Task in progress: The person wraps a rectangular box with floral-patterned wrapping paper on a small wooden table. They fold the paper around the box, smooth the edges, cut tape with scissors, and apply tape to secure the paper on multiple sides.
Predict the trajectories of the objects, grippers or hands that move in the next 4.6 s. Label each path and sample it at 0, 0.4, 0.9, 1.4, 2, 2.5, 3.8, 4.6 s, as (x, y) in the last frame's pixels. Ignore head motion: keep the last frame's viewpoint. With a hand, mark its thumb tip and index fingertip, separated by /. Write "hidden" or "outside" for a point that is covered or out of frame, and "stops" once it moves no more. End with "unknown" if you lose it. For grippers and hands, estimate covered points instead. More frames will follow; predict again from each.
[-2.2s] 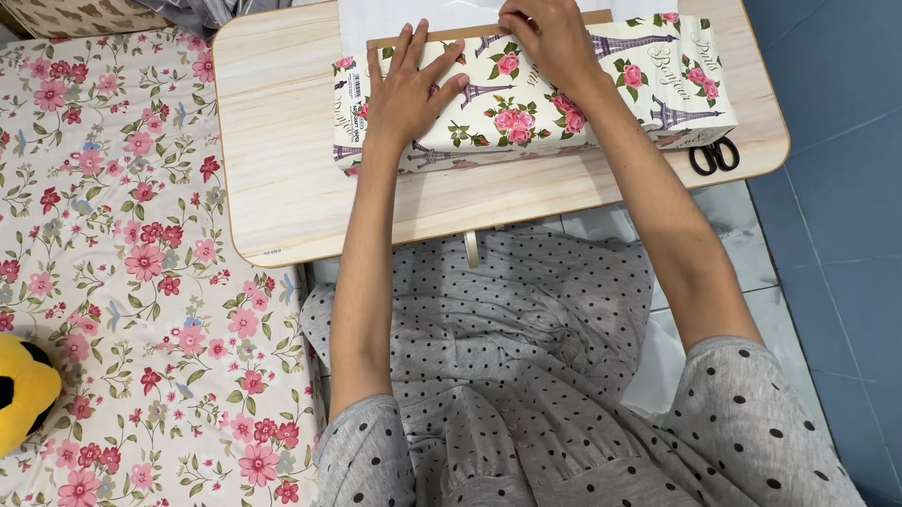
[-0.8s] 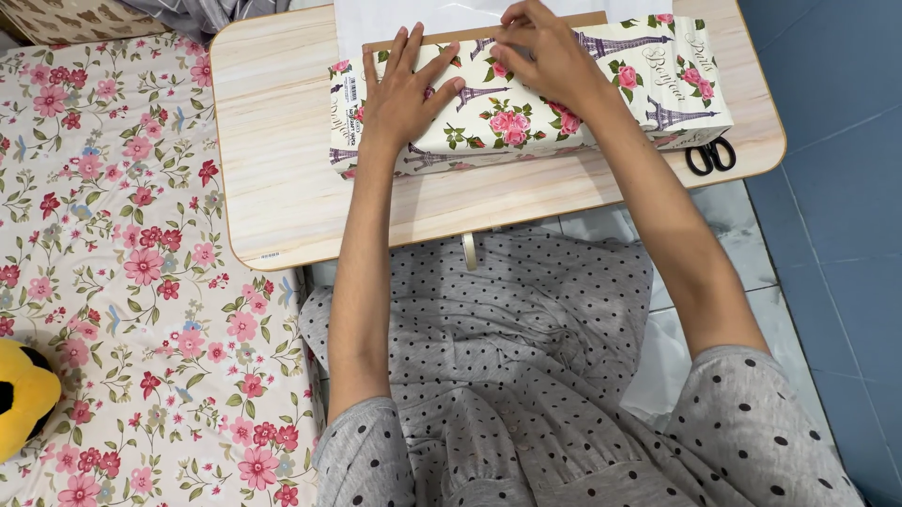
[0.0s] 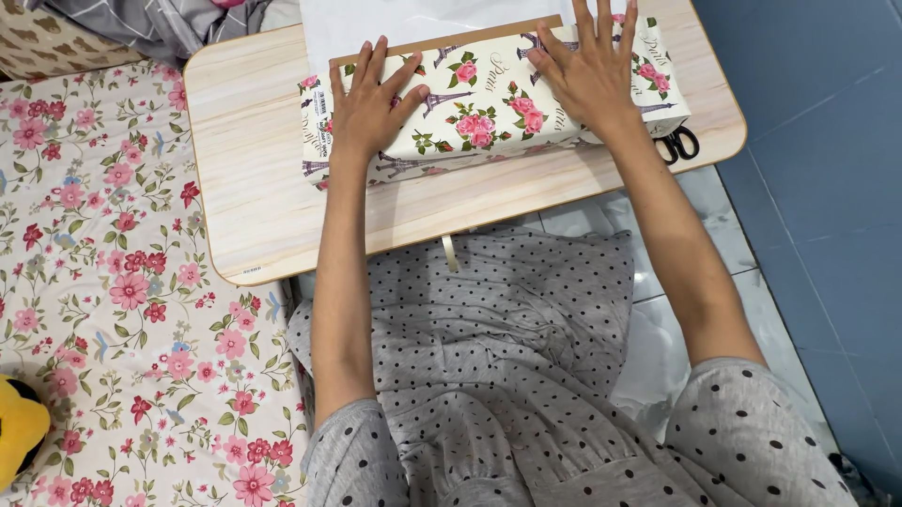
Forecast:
left hand: (429, 90)/(416, 58) (426, 92)/(414, 59) (431, 89)/(419, 58) (426, 84)/(401, 45) (417, 84)/(398, 47) (378, 93)/(350, 75) (380, 96)/(332, 77) (380, 95)/(333, 77)
right hand: (533, 57)/(540, 27) (496, 171)/(498, 141) (481, 232)/(481, 223) (480, 219)/(481, 213) (440, 35)/(444, 32) (417, 46)/(425, 42) (337, 56)/(345, 51) (341, 61)/(350, 56)

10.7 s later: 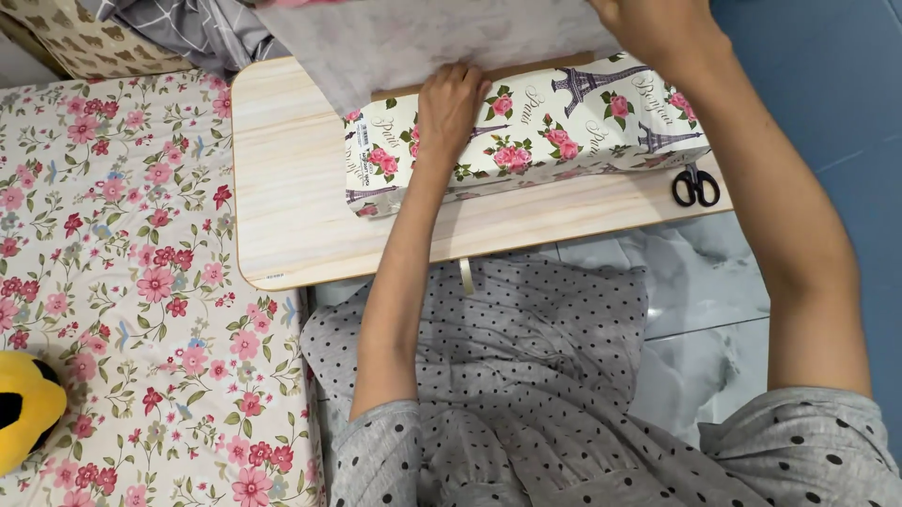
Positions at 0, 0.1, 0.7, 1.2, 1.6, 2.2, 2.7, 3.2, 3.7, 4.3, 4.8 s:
box in floral wrapping paper: (524, 120) (521, 121) (514, 134) (509, 128) (513, 123) (509, 135) (515, 129) (507, 126) (498, 129) (500, 132) (513, 133)
left hand: (488, 83)/(474, 78) (484, 83)/(469, 81) (506, 187)/(464, 118) (500, 175)/(461, 135) (488, 175)/(445, 141) (394, 187)/(396, 148) (428, 201)/(394, 164) (500, 163)/(483, 119) (499, 177)/(480, 132) (501, 177)/(480, 132) (505, 200)/(480, 129)

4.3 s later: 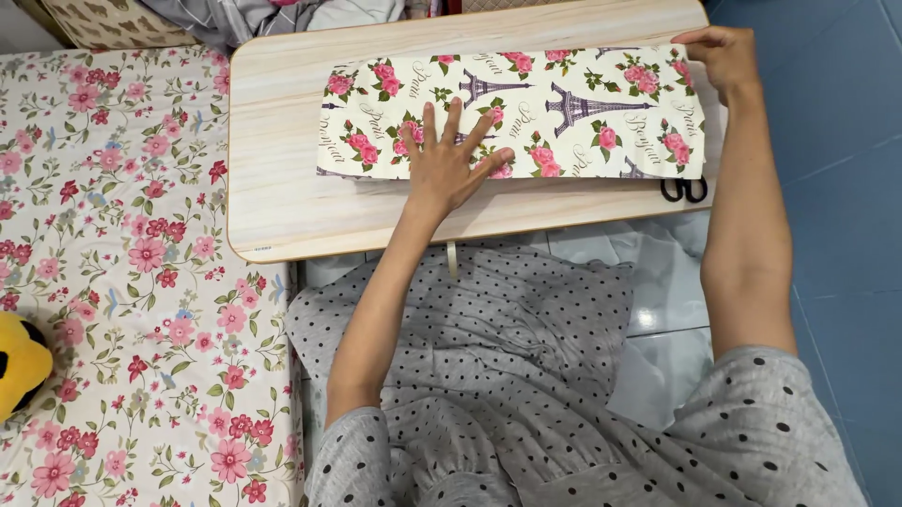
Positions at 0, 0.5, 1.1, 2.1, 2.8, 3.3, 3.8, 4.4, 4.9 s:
box in floral wrapping paper: (510, 115) (523, 114) (537, 123) (543, 121) (536, 106) (534, 106) stops
left hand: (508, 158)/(491, 112) (510, 182)/(491, 110) (312, 142)/(350, 140) (354, 60)/(375, 79) (481, 138)/(479, 89) (484, 149)/(482, 100) (484, 150)/(483, 100) (481, 154)/(484, 100) (479, 157)/(484, 104)
right hand: (686, 51)/(678, 36) (493, 206)/(482, 116) (479, 209)/(477, 145) (487, 199)/(491, 148) (488, 188)/(488, 129) (512, 156)/(503, 116) (526, 149)/(522, 103) (536, 149)/(532, 114) (544, 154)/(538, 118)

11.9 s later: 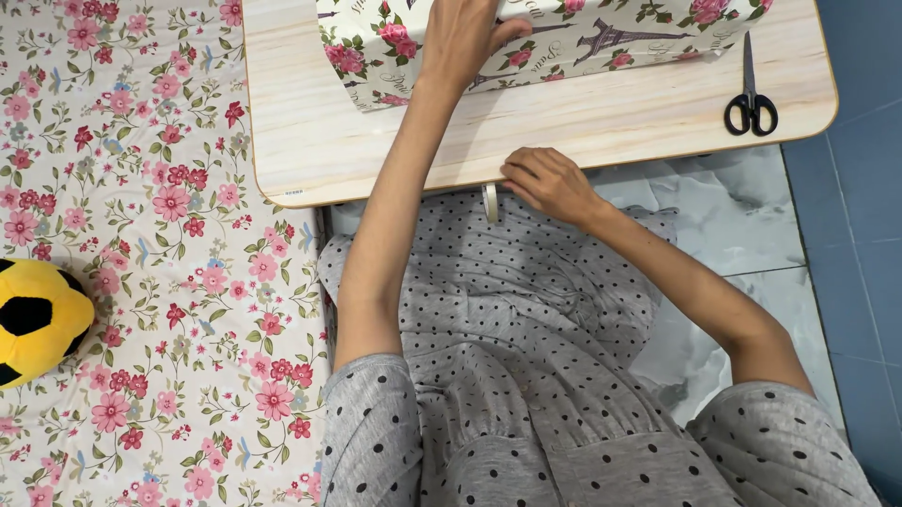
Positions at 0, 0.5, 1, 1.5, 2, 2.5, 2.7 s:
box in floral wrapping paper: (536, 35) (537, 36) (538, 37) (539, 31) (549, 12) (550, 3) (551, 4)
right hand: (506, 187)/(505, 170) (509, 185)/(505, 170) (513, 185)/(509, 170) (518, 180)/(510, 174) (527, 90)/(526, 90) outside outside

